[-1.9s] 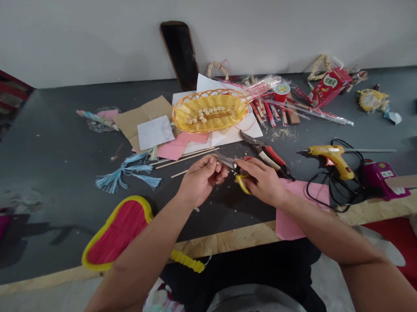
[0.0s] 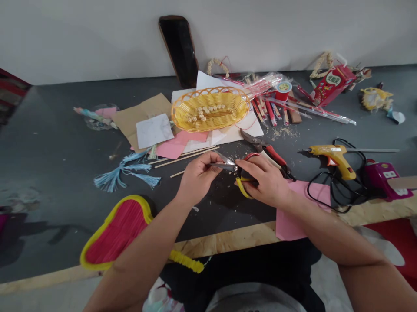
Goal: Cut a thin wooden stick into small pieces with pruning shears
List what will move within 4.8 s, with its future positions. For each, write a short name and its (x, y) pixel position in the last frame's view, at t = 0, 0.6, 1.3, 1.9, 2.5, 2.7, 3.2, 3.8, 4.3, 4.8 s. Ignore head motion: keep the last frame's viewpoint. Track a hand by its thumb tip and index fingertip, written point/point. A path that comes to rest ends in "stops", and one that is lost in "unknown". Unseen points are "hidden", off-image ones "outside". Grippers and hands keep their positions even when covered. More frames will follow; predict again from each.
yellow and red handled scissors: (240, 172) (255, 155) (254, 156) (261, 154) (276, 145) (274, 148) (259, 157) (241, 170) stops
left hand: (224, 165)/(222, 169) (226, 168)/(229, 171) (221, 170)/(230, 170) (222, 169)/(233, 165) (226, 161)/(230, 159) (234, 166)/(233, 164) (238, 161)/(237, 162) (225, 162)/(219, 161) (226, 164)/(219, 163) (227, 165)/(220, 165)
right hand: (242, 178)/(233, 163) (251, 164)/(249, 147) (251, 165)/(249, 148) (254, 162)/(256, 144) (266, 152)/(273, 135) (263, 155)/(270, 136) (254, 164)/(254, 145) (244, 176)/(236, 162) stops

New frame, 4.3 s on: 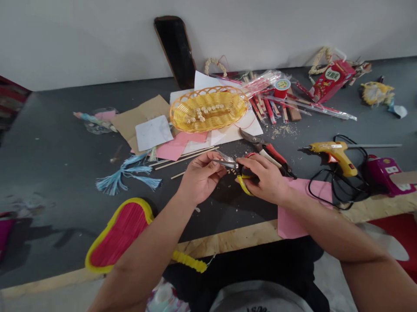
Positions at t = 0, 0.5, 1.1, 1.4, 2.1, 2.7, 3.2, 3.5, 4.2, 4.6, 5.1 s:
yellow and red handled scissors: (240, 169) (241, 169) (241, 170) (243, 167) (241, 170) (241, 171) (242, 171) (241, 171) (246, 165) (258, 151) (256, 155)
left hand: (225, 164)/(218, 163) (226, 165)/(219, 165) (228, 166)/(220, 166) (227, 164)/(221, 162) (229, 167)/(215, 158) (227, 170)/(213, 160) (228, 170)/(215, 161) (229, 170)/(217, 161) (230, 167)/(215, 162) (226, 171)/(230, 165) (230, 170)/(232, 169)
right hand: (243, 176)/(234, 161) (244, 176)/(234, 161) (246, 173)/(236, 162) (247, 173)/(238, 159) (243, 177)/(236, 163) (245, 176)/(234, 164) (245, 178)/(235, 163) (245, 178)/(235, 164) (251, 169)/(240, 156) (258, 160)/(255, 144) (257, 163)/(251, 147)

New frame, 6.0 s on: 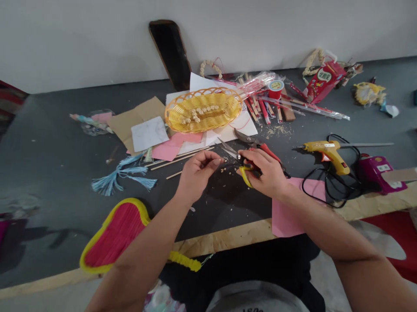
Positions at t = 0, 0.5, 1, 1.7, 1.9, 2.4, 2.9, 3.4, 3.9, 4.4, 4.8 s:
yellow and red handled scissors: (242, 161) (236, 169) (236, 169) (235, 171) (236, 170) (248, 152) (252, 151) (247, 155) (238, 167) (236, 169) (235, 170)
left hand: (223, 159)/(220, 161) (223, 164)/(211, 156) (222, 164)/(209, 154) (221, 165)/(201, 151) (221, 165)/(201, 150) (220, 168)/(223, 156) (216, 160)/(223, 157) (225, 159)/(226, 162) (222, 159)/(217, 158) (222, 161)/(219, 165) (221, 161)/(218, 166)
right hand: (243, 169)/(236, 154) (240, 176)/(231, 162) (240, 176)/(231, 163) (240, 178)/(229, 165) (242, 174)/(230, 164) (247, 160)/(243, 145) (251, 159)/(250, 142) (243, 164)/(241, 148) (241, 175)/(233, 159) (239, 176)/(230, 161) (239, 178)/(227, 162)

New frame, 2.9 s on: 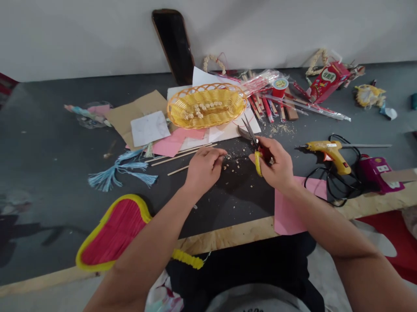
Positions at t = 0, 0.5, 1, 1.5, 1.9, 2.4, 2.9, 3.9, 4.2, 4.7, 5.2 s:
yellow and red handled scissors: (257, 148) (252, 152) (242, 164) (240, 166) (238, 167) (253, 150) (260, 146) (258, 146) (262, 143) (263, 144) (259, 146)
left hand: (218, 157)/(226, 154) (228, 156)/(228, 159) (227, 155)/(221, 154) (227, 157)/(223, 161) (225, 157)/(221, 162) (222, 162)/(228, 164) (221, 167)/(225, 168) (227, 164)/(230, 164) (229, 165)/(234, 163) (241, 147)/(240, 149) (239, 165)/(235, 164)
right hand: (255, 156)/(255, 138) (248, 161)/(246, 145) (244, 172)/(237, 156) (243, 173)/(235, 157) (242, 175)/(231, 158) (252, 159)/(247, 141) (255, 155)/(256, 136) (254, 155)/(255, 137) (255, 153)/(259, 133) (255, 153)/(259, 134) (255, 157)/(255, 137)

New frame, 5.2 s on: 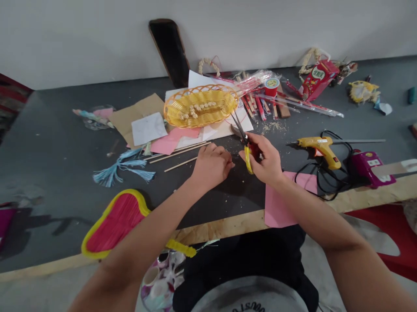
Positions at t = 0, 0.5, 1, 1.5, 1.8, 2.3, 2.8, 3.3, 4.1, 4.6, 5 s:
yellow and red handled scissors: (246, 144) (246, 145) (238, 151) (226, 160) (227, 160) (226, 161) (232, 153) (242, 144) (242, 139) (286, 99) (285, 103)
tiny wooden stick piece: hidden hidden hidden hidden hidden hidden hidden hidden hidden (210, 143) (207, 151)
left hand: (232, 163)/(228, 162) (224, 157)/(227, 157) (219, 149)/(218, 152) (216, 155)/(203, 151) (215, 155)/(202, 149) (215, 157)/(199, 150) (216, 158)/(205, 156) (218, 168)/(220, 169) (201, 154)/(203, 156) (200, 151)/(211, 144) (205, 151)/(205, 156)
right hand: (244, 154)/(242, 135) (243, 153)/(242, 136) (238, 161)/(234, 144) (234, 169)/(224, 155) (236, 167)/(224, 156) (234, 170)/(223, 157) (238, 161)/(230, 148) (240, 154)/(238, 139) (245, 149)/(243, 132) (287, 106)/(288, 93) (289, 108)/(290, 99)

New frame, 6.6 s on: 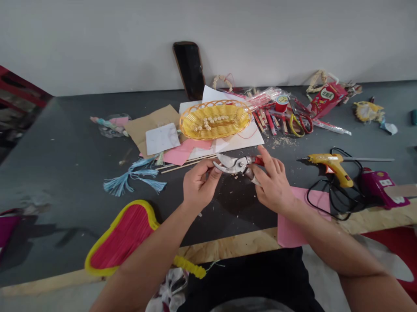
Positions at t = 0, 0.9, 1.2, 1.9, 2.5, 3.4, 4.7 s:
left hand: (221, 167)/(222, 170) (223, 173)/(224, 174) (224, 172)/(224, 176) (225, 174)/(222, 172) (225, 173)/(222, 174) stops

